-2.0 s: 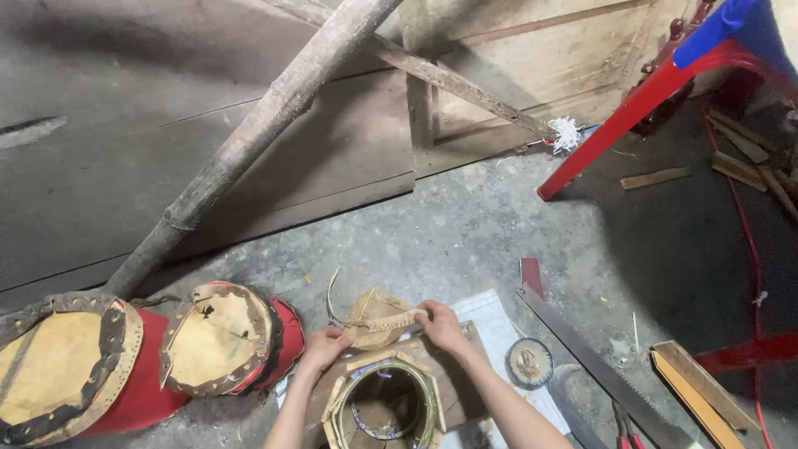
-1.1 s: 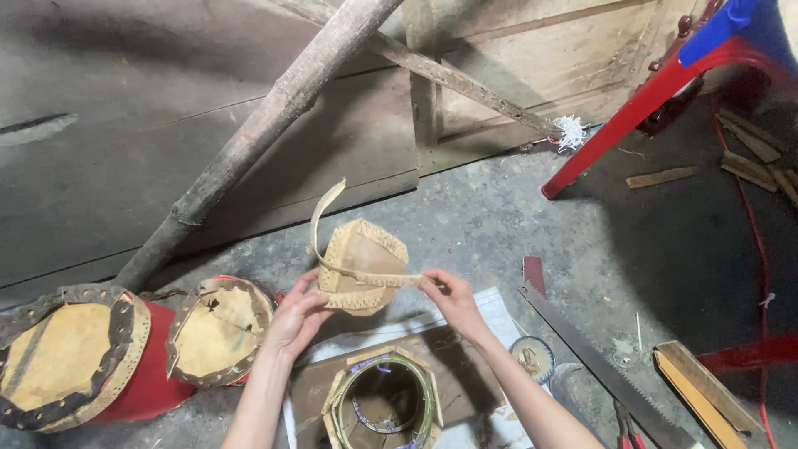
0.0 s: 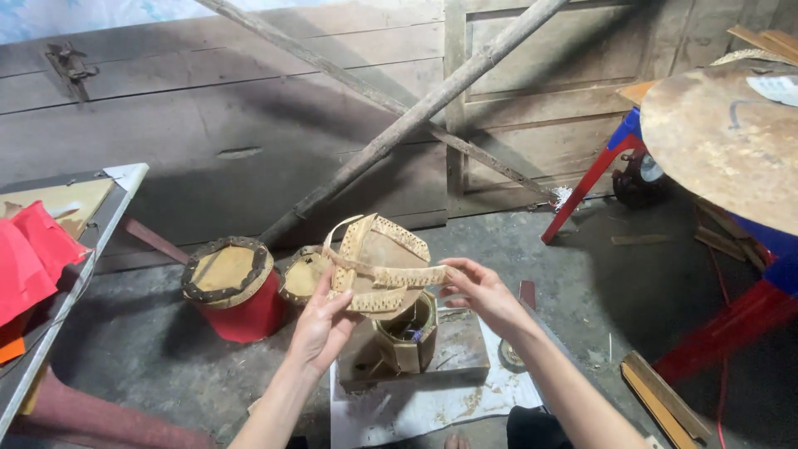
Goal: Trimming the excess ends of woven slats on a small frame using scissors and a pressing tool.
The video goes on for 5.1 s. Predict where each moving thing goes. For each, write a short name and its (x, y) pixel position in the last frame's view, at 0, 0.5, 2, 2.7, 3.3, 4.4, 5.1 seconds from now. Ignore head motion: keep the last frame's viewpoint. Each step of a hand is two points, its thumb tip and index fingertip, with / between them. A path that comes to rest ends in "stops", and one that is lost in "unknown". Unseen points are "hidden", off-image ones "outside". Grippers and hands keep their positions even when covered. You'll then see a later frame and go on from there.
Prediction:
tan hide drumhead with perforated edge strips: (379, 264) (391, 269) (401, 270) (405, 268) (407, 267) (394, 280) (389, 286)
left hand: (348, 294)/(335, 261) (361, 304)/(352, 271) (371, 330)/(371, 317) (372, 328)/(371, 314) (369, 325)/(369, 312) (376, 318)/(378, 309) (373, 322)/(379, 317)
right hand: (445, 270)/(437, 265) (408, 312)/(407, 308) (421, 301)/(414, 294) (436, 287)/(414, 282) (441, 287)/(414, 273) (435, 301)/(403, 292) (417, 310)/(405, 300)

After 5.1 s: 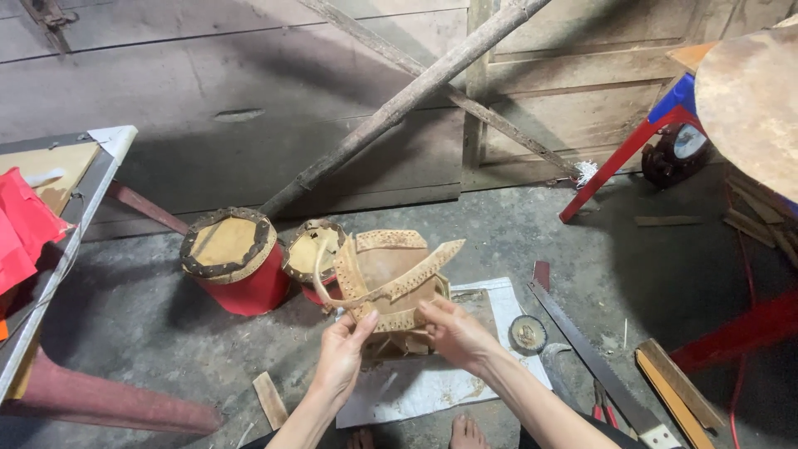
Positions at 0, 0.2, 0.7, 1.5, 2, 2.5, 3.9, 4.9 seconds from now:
tan hide drumhead with perforated edge strips: (389, 279) (379, 276) (393, 274) (405, 281) (400, 278) (389, 275) (395, 282) (394, 288)
left hand: (373, 319)/(379, 311) (365, 317)/(370, 314) (375, 324)/(377, 312) (388, 331)/(393, 318) (383, 327)/(385, 312) (369, 321)/(369, 306) (381, 328)/(380, 315) (385, 335)/(386, 328)
right hand: (420, 307)/(407, 294) (447, 286)/(455, 272) (401, 304)/(393, 283) (400, 313)/(394, 294) (411, 309)/(389, 292) (450, 268)/(444, 261) (449, 266)/(441, 251) (420, 289)/(446, 250)

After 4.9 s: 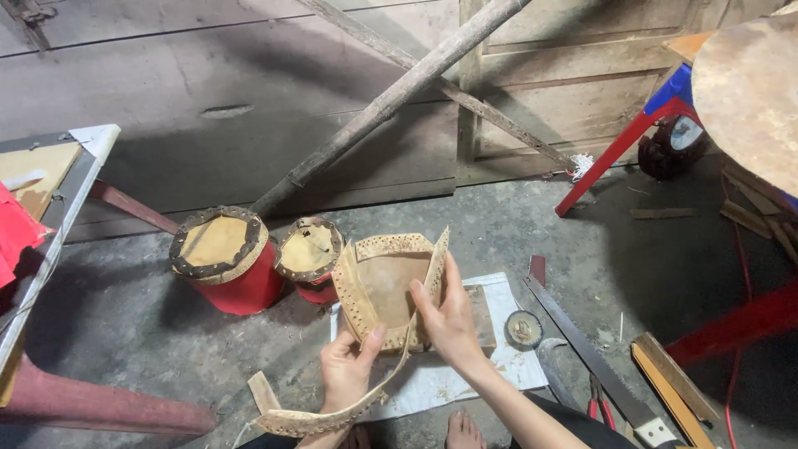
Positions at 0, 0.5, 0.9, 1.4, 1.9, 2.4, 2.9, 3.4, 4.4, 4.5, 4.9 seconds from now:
tan hide drumhead with perforated edge strips: (389, 288) (389, 291) (391, 290) (392, 292) (386, 296) (391, 303) (394, 308) (396, 308) (408, 267) (412, 265) (409, 290)
left hand: (380, 335)/(381, 329) (384, 339)/(386, 334) (385, 334)/(387, 324) (387, 335)/(386, 321) (351, 316)/(369, 308) (351, 316)/(361, 336) (381, 321)/(355, 277) (381, 326)/(361, 278) (356, 248)/(359, 235) (370, 251)/(367, 241) (378, 274)/(378, 274)
right hand: (415, 289)/(441, 249) (417, 291)/(437, 249) (420, 301)/(427, 247) (424, 304)/(439, 256) (410, 315)/(428, 254) (425, 297)/(417, 279) (422, 296)/(422, 283) (424, 298)/(423, 287) (442, 261)/(437, 252) (447, 258)/(442, 251) (432, 282)/(435, 277)

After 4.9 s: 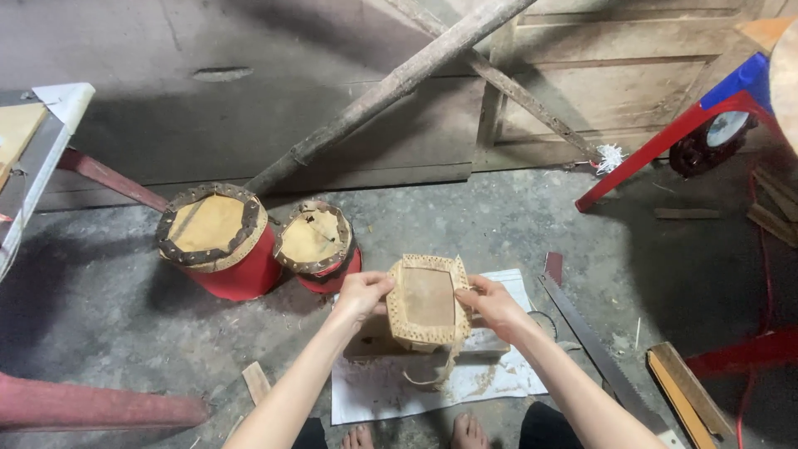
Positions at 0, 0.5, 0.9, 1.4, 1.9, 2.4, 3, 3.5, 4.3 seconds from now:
left hand: (393, 279)/(391, 278) (390, 283)/(385, 277) (388, 280)/(388, 280) (388, 278)/(384, 274) (387, 298)/(384, 289) (389, 289)/(381, 279) (398, 280)/(395, 268) (399, 277)/(395, 266) (407, 275)/(402, 264)
right hand: (454, 292)/(455, 285) (447, 293)/(459, 277) (454, 286)/(461, 279) (457, 286)/(462, 282) (452, 291)/(460, 284) (451, 291)/(458, 277) (452, 292)/(458, 276) (452, 291)/(458, 276) (457, 273)/(455, 269)

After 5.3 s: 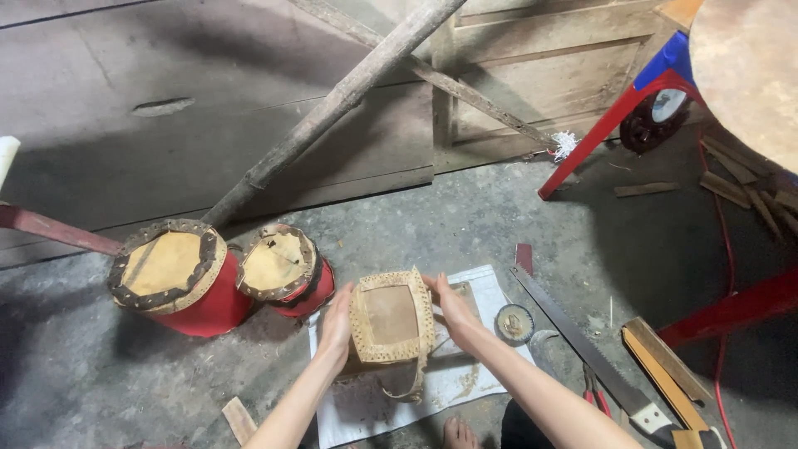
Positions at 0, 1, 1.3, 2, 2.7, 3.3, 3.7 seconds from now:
left hand: (346, 290)/(353, 281) (350, 294)/(359, 281) (372, 288)/(359, 267) (379, 284)/(383, 275) (380, 283)/(384, 274) (387, 288)/(383, 273) (385, 288)/(381, 275)
right hand: (442, 267)/(416, 273) (417, 295)/(415, 276) (420, 293)/(418, 276) (418, 298)/(417, 276) (416, 297)/(416, 275) (417, 298)/(415, 279) (412, 292)/(415, 277)

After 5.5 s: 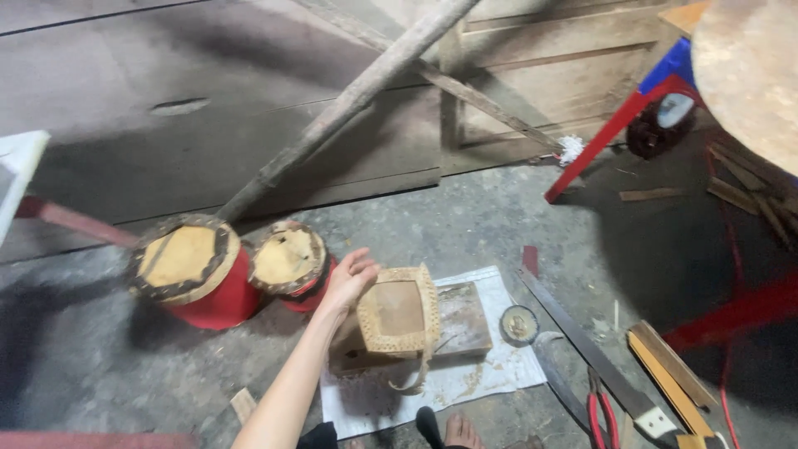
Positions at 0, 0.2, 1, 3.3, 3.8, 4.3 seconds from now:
left hand: (375, 270)/(367, 251) (324, 268)/(303, 250) (460, 400)/(470, 399) unknown

